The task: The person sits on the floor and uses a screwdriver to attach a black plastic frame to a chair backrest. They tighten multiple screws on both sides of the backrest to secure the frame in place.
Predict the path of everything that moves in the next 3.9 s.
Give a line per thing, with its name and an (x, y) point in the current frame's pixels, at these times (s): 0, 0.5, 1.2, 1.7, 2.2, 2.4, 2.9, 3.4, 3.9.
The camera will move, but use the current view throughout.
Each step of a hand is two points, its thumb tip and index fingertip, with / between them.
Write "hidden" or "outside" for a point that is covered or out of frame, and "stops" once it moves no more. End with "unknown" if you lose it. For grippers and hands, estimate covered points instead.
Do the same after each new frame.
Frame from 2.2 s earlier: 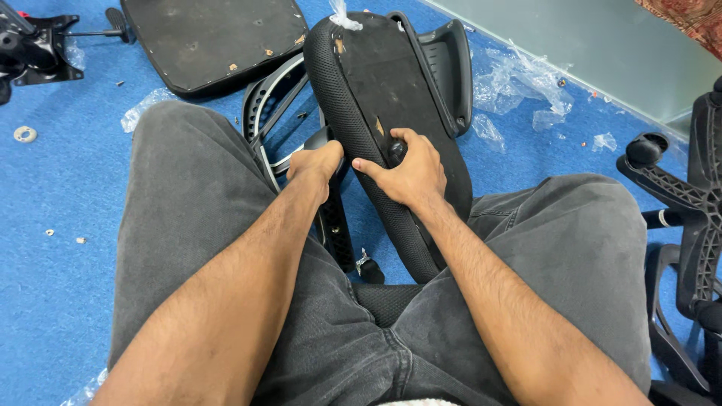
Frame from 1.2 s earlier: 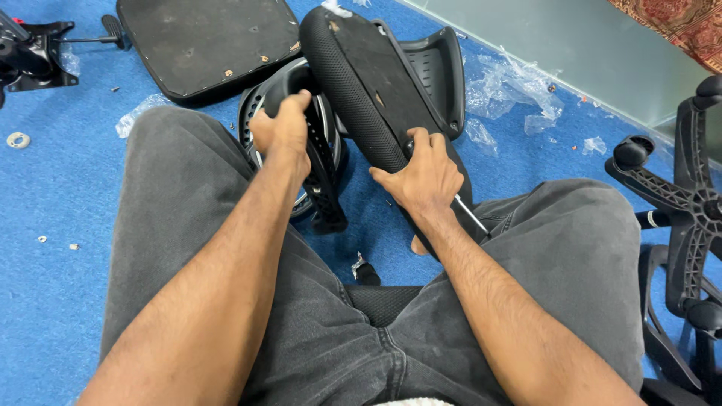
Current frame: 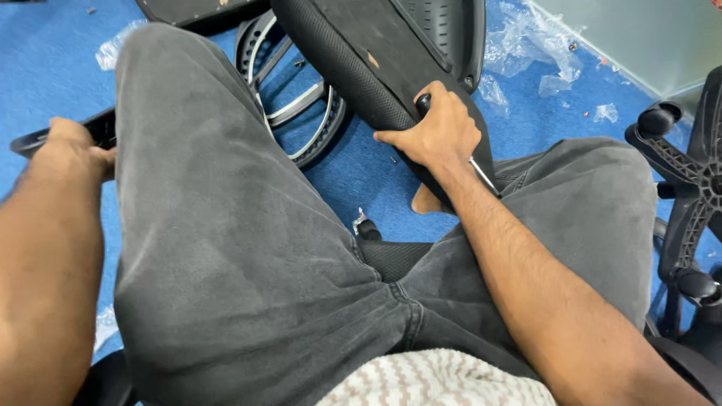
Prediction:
black padded chair cushion with attached armrest frame: (381, 65) (382, 67) (387, 59) (375, 65) (338, 116) (336, 117) (331, 125) (338, 128) (349, 135)
black-handled screwdriver: (453, 141) (452, 138) (458, 135) (415, 118) (406, 132) (419, 152) (419, 151) (410, 148) (414, 147)
left hand: (74, 121)/(88, 126) (70, 146)/(81, 161) outside (364, 63)/(282, 89) (293, 137)/(281, 152) (273, 113)/(255, 138) (244, 112)/(238, 146) (227, 86)/(225, 128) (236, 104)/(237, 109)
right hand: (381, 138)/(424, 100) (379, 136)/(425, 98) (381, 134)/(426, 93) (376, 143)/(408, 112) (386, 138)/(406, 136) (386, 128)/(397, 130) (393, 117)/(399, 127) (395, 112)/(396, 123) (408, 118)/(408, 126)

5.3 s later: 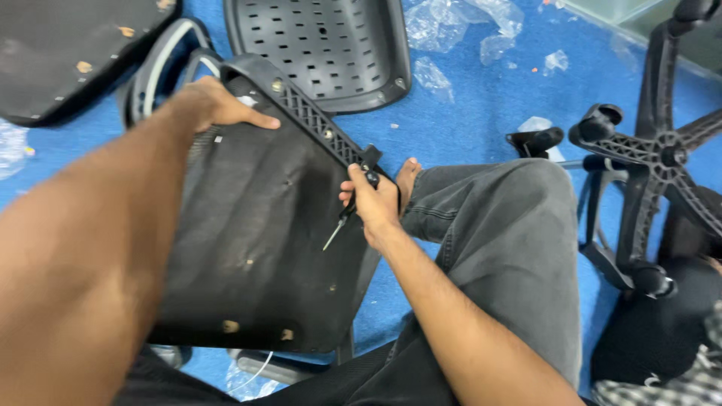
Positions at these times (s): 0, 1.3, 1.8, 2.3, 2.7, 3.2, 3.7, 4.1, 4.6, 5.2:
black padded chair cushion with attached armrest frame: (265, 220) (264, 239) (217, 271) (220, 275) (207, 281) (217, 270) (226, 265) (223, 261) stops
black-handled screwdriver: (352, 205) (335, 204) (290, 165) (283, 176) (302, 181) (308, 234) (312, 277) (307, 265) (305, 268) (302, 270)
small brass screw: (278, 85) (278, 85) (278, 85) (278, 85) (278, 85) (278, 85) (278, 85) (225, 160) (218, 172) (207, 195)
left hand: (275, 128)/(223, 104) (274, 205)/(220, 189) (167, 283)/(100, 235) (172, 291)/(97, 233) (32, 238)/(128, 222) (98, 197)/(132, 204) (107, 188)/(135, 199) (103, 187)/(133, 199) stops
right hand: (353, 169)/(349, 180) (320, 178)/(315, 175) (350, 125)/(343, 127) (319, 146)/(337, 144) (341, 178)/(330, 161) (338, 247)/(329, 252) (354, 275)/(330, 295) (349, 271)/(328, 282) (347, 272)/(324, 281) (329, 312)/(319, 261)

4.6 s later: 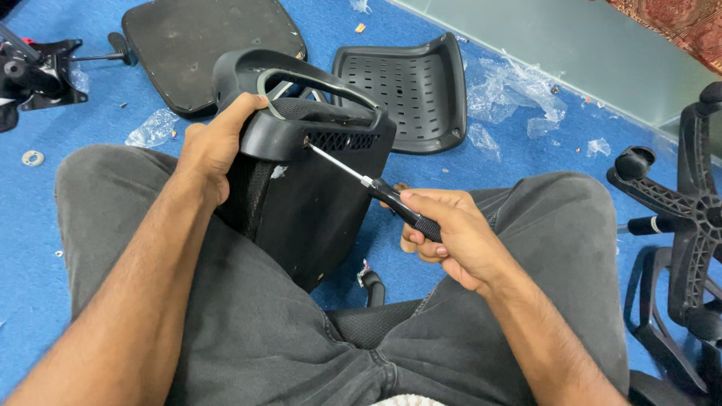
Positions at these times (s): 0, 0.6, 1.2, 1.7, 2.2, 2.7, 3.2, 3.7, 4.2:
right hand: (409, 193)/(387, 204) (390, 222)/(386, 188) (413, 182)/(396, 207) (398, 189)/(388, 193) (422, 188)/(408, 206) (418, 192)/(403, 210) (394, 204)/(391, 198) (417, 187)/(395, 186) (402, 198)/(397, 198)

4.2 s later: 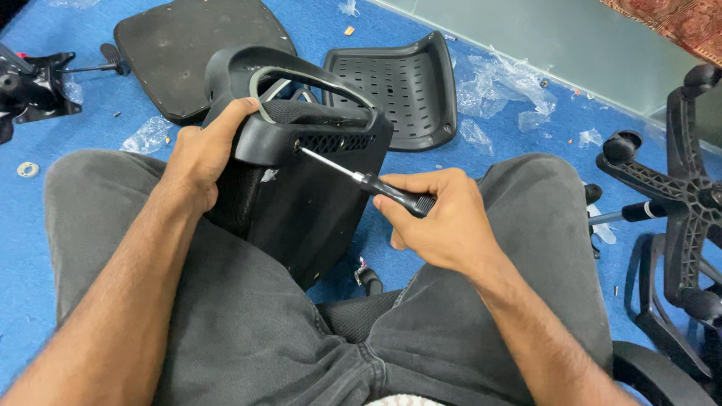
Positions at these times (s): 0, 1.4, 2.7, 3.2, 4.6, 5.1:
black-handled screwdriver: (368, 182) (364, 184) (363, 190) (361, 191) (348, 207) (369, 147)
right hand: (386, 195)/(383, 196) (394, 182)/(391, 167) (391, 183)/(371, 193) (387, 189)/(369, 204) (357, 232)/(354, 230) (319, 167)/(326, 179)

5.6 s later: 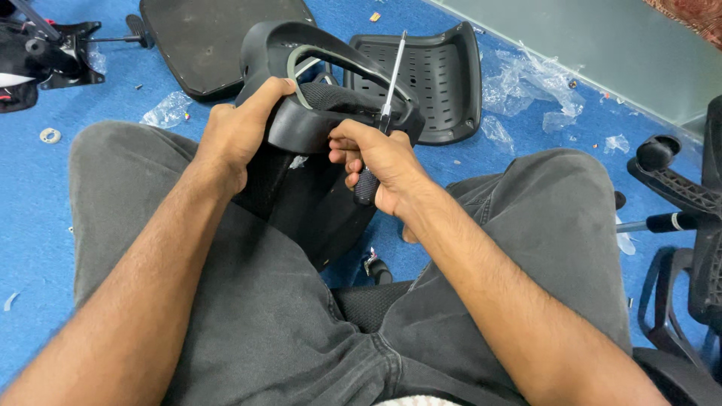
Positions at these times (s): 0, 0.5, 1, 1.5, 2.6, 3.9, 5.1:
black-handled screwdriver: (385, 118) (382, 120) (373, 116) (379, 115) (399, 172) (391, 160) (389, 174)
small brass screw: (331, 135) (329, 133) (330, 135) (329, 135) (323, 125) stops
left hand: (285, 86)/(277, 119) (282, 83)/(276, 115) (284, 84)/(282, 118) (283, 86)/(278, 118) (292, 87)/(252, 106) (281, 85)/(258, 103) (285, 86)/(251, 107)
right hand: (337, 133)/(335, 145) (336, 126)/(333, 142) (333, 127)/(335, 141) (335, 130)/(334, 141) (417, 179)/(414, 205) (420, 182)/(419, 171) (401, 194)/(404, 192)

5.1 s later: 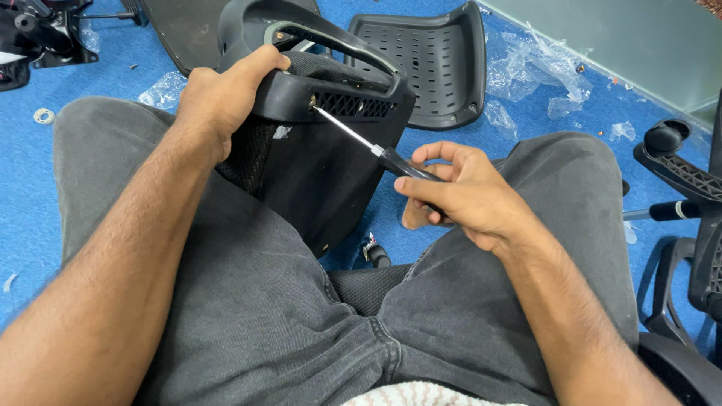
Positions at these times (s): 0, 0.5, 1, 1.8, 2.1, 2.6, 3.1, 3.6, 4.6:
black padded chair cushion with attached armrest frame: (309, 148) (310, 146) (310, 147) (316, 151) (318, 153) (325, 150) (331, 152) (347, 161) (347, 161)
black-handled screwdriver: (386, 157) (371, 175) (368, 182) (387, 121) (385, 115) (400, 113) (441, 104) (476, 51) (461, 32)
small brass screw: (312, 103) (314, 100) (315, 102) (329, 115) (337, 126) (356, 129) (390, 108) (430, 82) (423, 66)
left hand: (276, 63)/(242, 87) (276, 63)/(242, 84) (276, 63)/(244, 85) (296, 70)/(250, 93) (308, 76)/(269, 98) (330, 79)/(291, 101) (344, 89)/(289, 96) (414, 107)/(369, 10) (405, 67)/(408, 65)
right hand: (399, 177)/(402, 176) (379, 189)/(373, 206) (374, 205)/(376, 214) (345, 121)/(343, 140) (342, 121)/(338, 138) (358, 123)/(358, 136) (407, 133)/(406, 140) (450, 78)/(442, 68) (427, 31)/(423, 64)

